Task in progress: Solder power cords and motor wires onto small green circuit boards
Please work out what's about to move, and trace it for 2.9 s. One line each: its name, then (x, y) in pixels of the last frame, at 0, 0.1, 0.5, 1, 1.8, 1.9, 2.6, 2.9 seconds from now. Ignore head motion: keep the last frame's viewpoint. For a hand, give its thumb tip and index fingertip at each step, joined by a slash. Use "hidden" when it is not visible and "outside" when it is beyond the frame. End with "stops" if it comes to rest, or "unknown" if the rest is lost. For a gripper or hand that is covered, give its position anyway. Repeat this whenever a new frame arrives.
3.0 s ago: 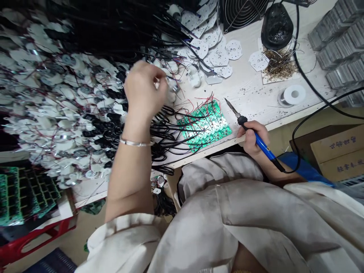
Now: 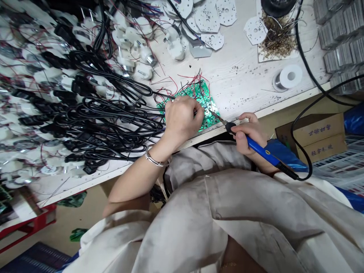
blue soldering iron: (250, 142) (250, 142) (247, 140) (249, 137) (251, 133) (252, 131) (252, 127) (262, 123)

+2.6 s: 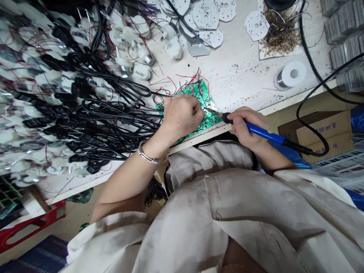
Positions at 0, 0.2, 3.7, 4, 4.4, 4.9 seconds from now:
blue soldering iron: (252, 128) (262, 124) hidden (259, 150) (260, 149) (265, 146)
left hand: (197, 111)/(197, 117) (197, 112)/(197, 117) (205, 130)/(210, 129) (205, 132)/(212, 131) stops
right hand: (234, 118)/(226, 118) (249, 112)/(238, 108) unknown

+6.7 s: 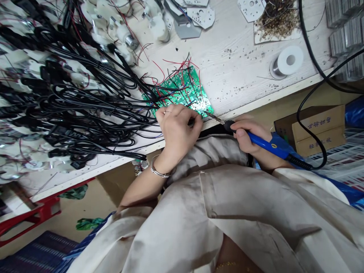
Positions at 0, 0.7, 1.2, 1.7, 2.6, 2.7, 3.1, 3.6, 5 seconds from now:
blue soldering iron: (252, 137) (251, 140) (250, 140) (278, 125) outside outside outside stops
green circuit board panel: (179, 96) (179, 96) (179, 96) (179, 96) (179, 96) (179, 96) (179, 96) (185, 109) (185, 106)
black power cord: (113, 148) (112, 147) (112, 148) (110, 148) (99, 153) (99, 153) hidden hidden hidden
left hand: (197, 115)/(195, 121) (197, 113)/(195, 123) (198, 113)/(195, 123) (197, 114)/(195, 123) (199, 111)/(199, 120) (199, 112)/(200, 119) (149, 105)/(145, 99) (163, 104)/(149, 82) (169, 106)/(161, 92)
right hand: (235, 131)/(230, 128) (231, 132)/(227, 131) (231, 133)/(227, 131) (256, 115)/(247, 105) outside outside (206, 42)/(201, 27) (182, 103)/(182, 82) (185, 98)/(178, 80)

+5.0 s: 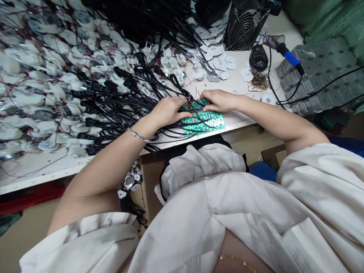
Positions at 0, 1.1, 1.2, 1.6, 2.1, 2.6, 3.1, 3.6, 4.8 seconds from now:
left hand: (191, 115)/(186, 107) (198, 133)/(195, 125) (197, 133)/(195, 126) (197, 133)/(196, 128) (198, 129)/(196, 127) (187, 134)/(191, 129) (187, 132)/(184, 136) (194, 133)/(197, 128) (196, 127)/(197, 130)
right hand: (204, 111)/(201, 101) (215, 129)/(211, 122) (214, 131)/(210, 123) (214, 130)/(209, 125) (213, 126)/(210, 124) (223, 128)/(218, 121) (223, 126)/(216, 121) (222, 124)/(213, 118) (217, 128)/(212, 125)

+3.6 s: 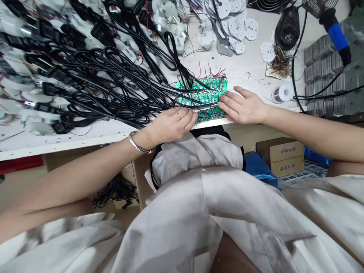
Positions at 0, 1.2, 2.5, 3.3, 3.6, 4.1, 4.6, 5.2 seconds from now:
left hand: (191, 122)/(196, 115) (195, 115)/(195, 118) (202, 119)/(200, 113) (199, 118)/(200, 116) (196, 122)/(202, 116) (189, 88)/(176, 86) (192, 87)/(178, 83) (198, 75)/(186, 67)
right hand: (225, 115)/(216, 105) (220, 120)/(214, 114) (213, 124)/(204, 114) (213, 120)/(212, 119) (221, 109)/(214, 99) (214, 91)/(216, 83) (215, 86)/(218, 88) (212, 87)/(219, 86)

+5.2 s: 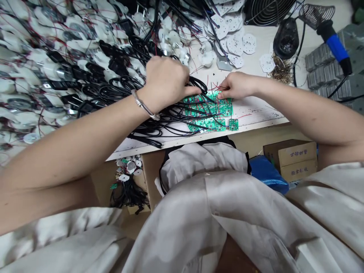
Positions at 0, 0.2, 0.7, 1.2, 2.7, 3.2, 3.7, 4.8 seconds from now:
left hand: (201, 92)/(190, 84) (204, 96)/(203, 91) (202, 99)/(198, 93) unknown

